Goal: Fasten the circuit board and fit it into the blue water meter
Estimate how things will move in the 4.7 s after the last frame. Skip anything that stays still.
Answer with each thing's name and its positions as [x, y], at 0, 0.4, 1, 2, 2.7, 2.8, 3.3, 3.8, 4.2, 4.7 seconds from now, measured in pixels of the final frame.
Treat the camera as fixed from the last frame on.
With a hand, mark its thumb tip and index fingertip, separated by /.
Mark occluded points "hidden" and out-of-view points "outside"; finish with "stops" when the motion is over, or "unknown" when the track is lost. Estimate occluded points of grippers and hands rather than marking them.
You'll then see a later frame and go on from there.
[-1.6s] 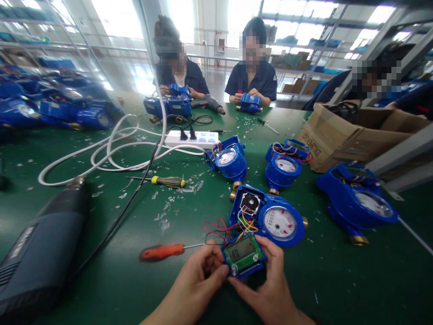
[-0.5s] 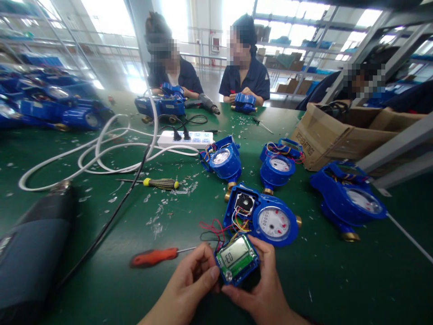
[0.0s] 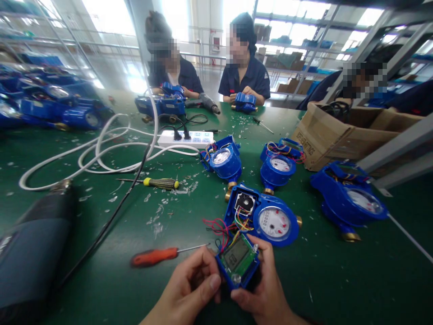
green LCD circuit board in blue holder: [238, 260] [236, 264] [236, 271] [215, 238] [286, 225] [290, 237] [295, 241] [324, 245] [297, 240] [291, 242]
blue water meter with open compartment: [262, 218] [262, 218] [262, 218] [263, 219] [277, 261] [280, 268] [324, 312] stops
left hand: [221, 277]/[217, 286] [217, 273]/[212, 272] [224, 290]/[224, 244] [207, 226]/[205, 219] [319, 205]/[310, 208] [322, 219]/[314, 221] [331, 226]/[313, 230] [356, 239]/[326, 181] [320, 251]/[293, 203] [296, 290]/[280, 197]
right hand: [234, 297]/[249, 241] [237, 299]/[246, 244] [234, 305]/[245, 248] [278, 227]/[286, 200] unknown

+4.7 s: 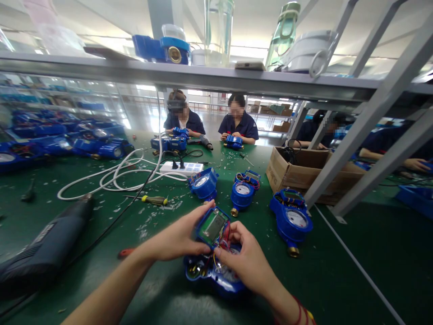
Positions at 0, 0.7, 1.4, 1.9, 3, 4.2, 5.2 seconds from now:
green LCD circuit board in blue holder: [212, 227] [209, 239] [209, 239] [211, 239] [173, 293] [207, 242] [209, 237]
blue water meter with open compartment: [216, 270] [216, 270] [216, 270] [216, 270] [211, 259] [221, 266] [221, 266]
left hand: [209, 254]/[214, 203] [206, 268]/[213, 215] [204, 268]/[213, 216] [204, 268]/[213, 218] [175, 321]/[165, 265] [200, 265]/[206, 218] [201, 252]/[212, 216]
right hand: [216, 251]/[222, 239] [221, 266]/[226, 254] [223, 259]/[228, 256] [225, 255]/[228, 254] [197, 267]/[195, 266] [236, 226]/[227, 225] [233, 228]/[229, 216]

